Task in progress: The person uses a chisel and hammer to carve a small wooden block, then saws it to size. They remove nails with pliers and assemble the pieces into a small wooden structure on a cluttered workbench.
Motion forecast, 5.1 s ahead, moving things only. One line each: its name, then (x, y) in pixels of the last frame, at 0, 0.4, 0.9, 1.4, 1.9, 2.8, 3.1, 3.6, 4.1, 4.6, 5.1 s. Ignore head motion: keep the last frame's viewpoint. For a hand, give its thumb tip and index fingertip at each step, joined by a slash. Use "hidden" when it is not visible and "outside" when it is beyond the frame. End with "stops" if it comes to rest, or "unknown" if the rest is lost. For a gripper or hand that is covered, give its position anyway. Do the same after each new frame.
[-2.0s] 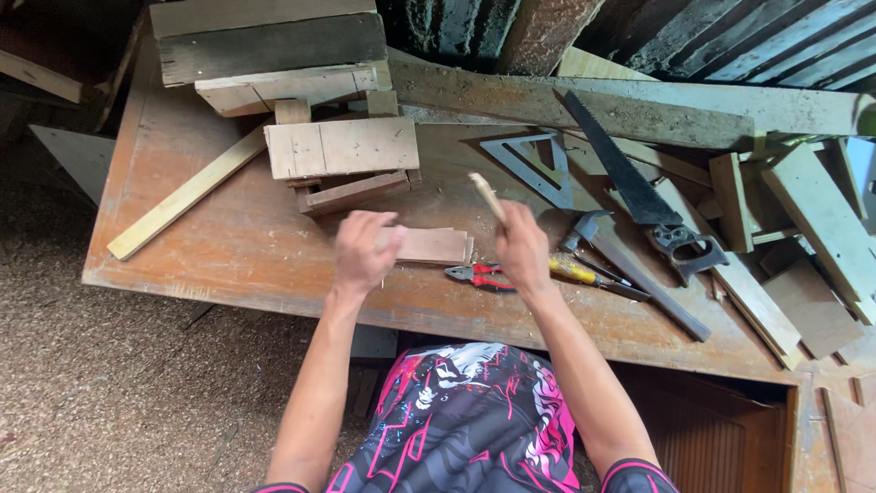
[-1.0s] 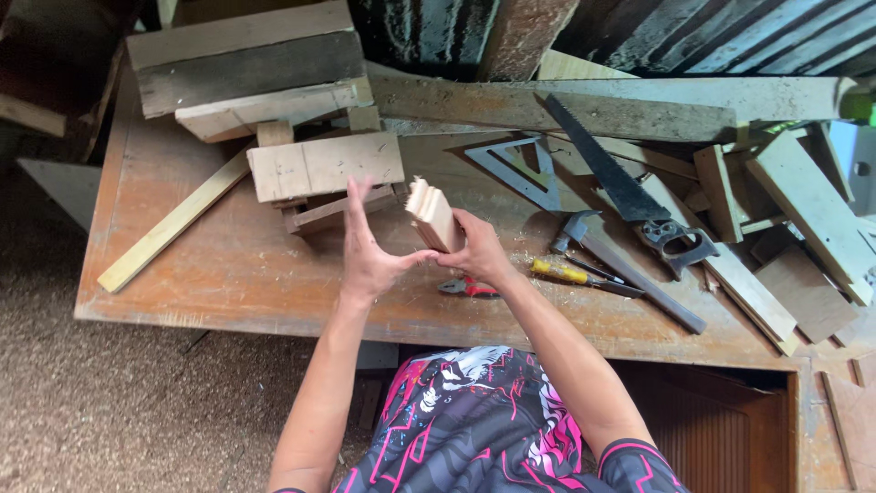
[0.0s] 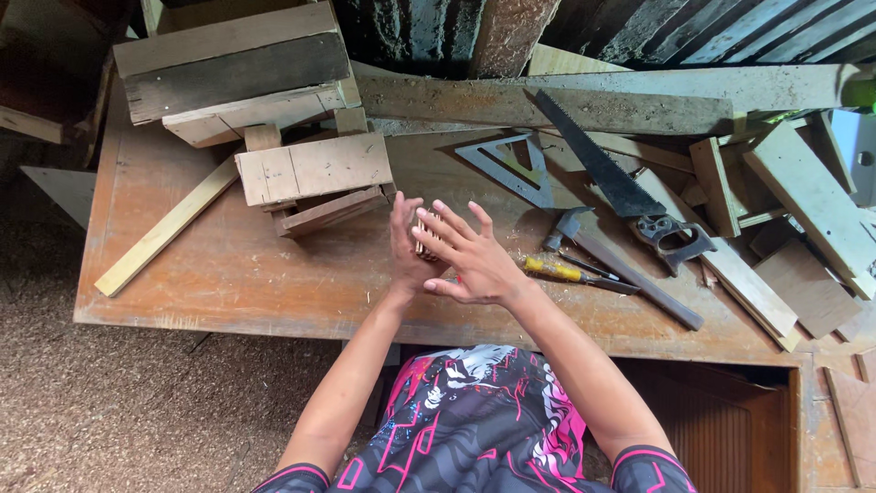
stack of small plywood pieces: (426, 240) (419, 244) (432, 255) (429, 237) (459, 239) (501, 238) (502, 249) (491, 259) (510, 251) (464, 270) (409, 269)
left hand: (456, 246)/(402, 199) (439, 251)/(418, 205) (432, 242)/(444, 229) (443, 221)/(446, 222) (463, 204)/(460, 207) (543, 248)/(520, 226) (545, 259)/(526, 236) (508, 265)/(510, 233) (492, 228)/(507, 230) (436, 232)/(467, 252) (372, 244)/(398, 250)
right hand: (425, 290)/(415, 233) (458, 259)/(465, 200) (443, 273)/(453, 257) (441, 296)/(454, 247) (476, 288)/(459, 259) (500, 287)/(493, 245) (512, 287)/(500, 249) (524, 287)/(504, 262) (516, 285)/(522, 269) (508, 299)/(517, 281) (484, 304)/(490, 280)

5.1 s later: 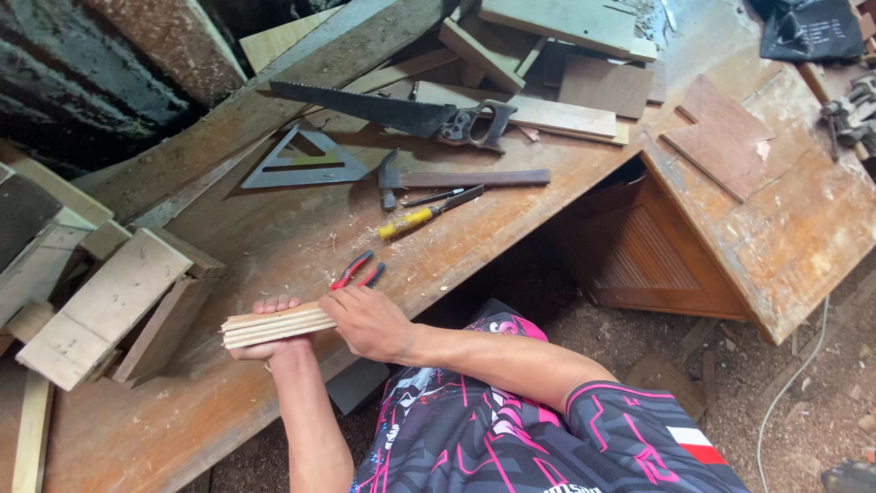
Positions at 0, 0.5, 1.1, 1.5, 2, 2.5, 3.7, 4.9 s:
stack of small plywood pieces: (279, 325) (288, 290) (241, 323) (213, 324) stops
long reddish-brown plywood board: hidden hidden hidden hidden hidden hidden (632, 75) (620, 90)
left hand: (228, 328)/(257, 316) (240, 304)/(266, 280) (239, 338)/(237, 327) (195, 350)/(178, 343) (392, 215)/(388, 210) (588, 98)/(571, 75) (583, 77)/(575, 56) (613, 71)/(585, 48)
right hand: (336, 329)/(325, 306) (314, 319)/(319, 297) (316, 309)/(318, 315) (330, 306)/(329, 313) (402, 233)/(397, 239) (618, 111)/(635, 97) (654, 93)/(691, 76) (692, 101)/(689, 104)

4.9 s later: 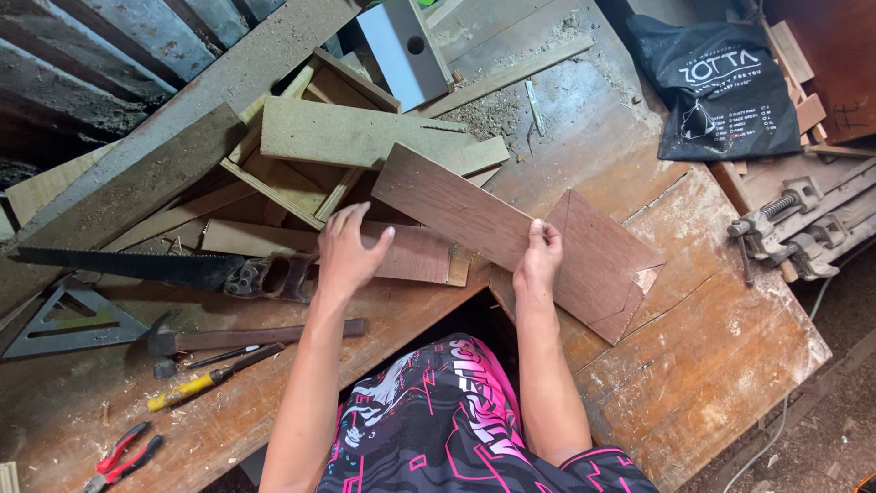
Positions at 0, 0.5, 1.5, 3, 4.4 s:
long reddish-brown plywood board: (458, 207) (494, 161) (319, 183) (236, 354) (450, 227)
yellow-handled chisel: (215, 377) (215, 377) (215, 377) (297, 343) (246, 365)
left hand: (391, 233)/(364, 201) (391, 280)/(374, 212) (325, 244)/(332, 227) (231, 388)/(239, 382) (358, 308)/(363, 294)
right hand: (537, 224)/(539, 223) (550, 224)/(536, 209) (403, 271)/(413, 257) (261, 356)/(270, 341) (469, 245)/(473, 234)

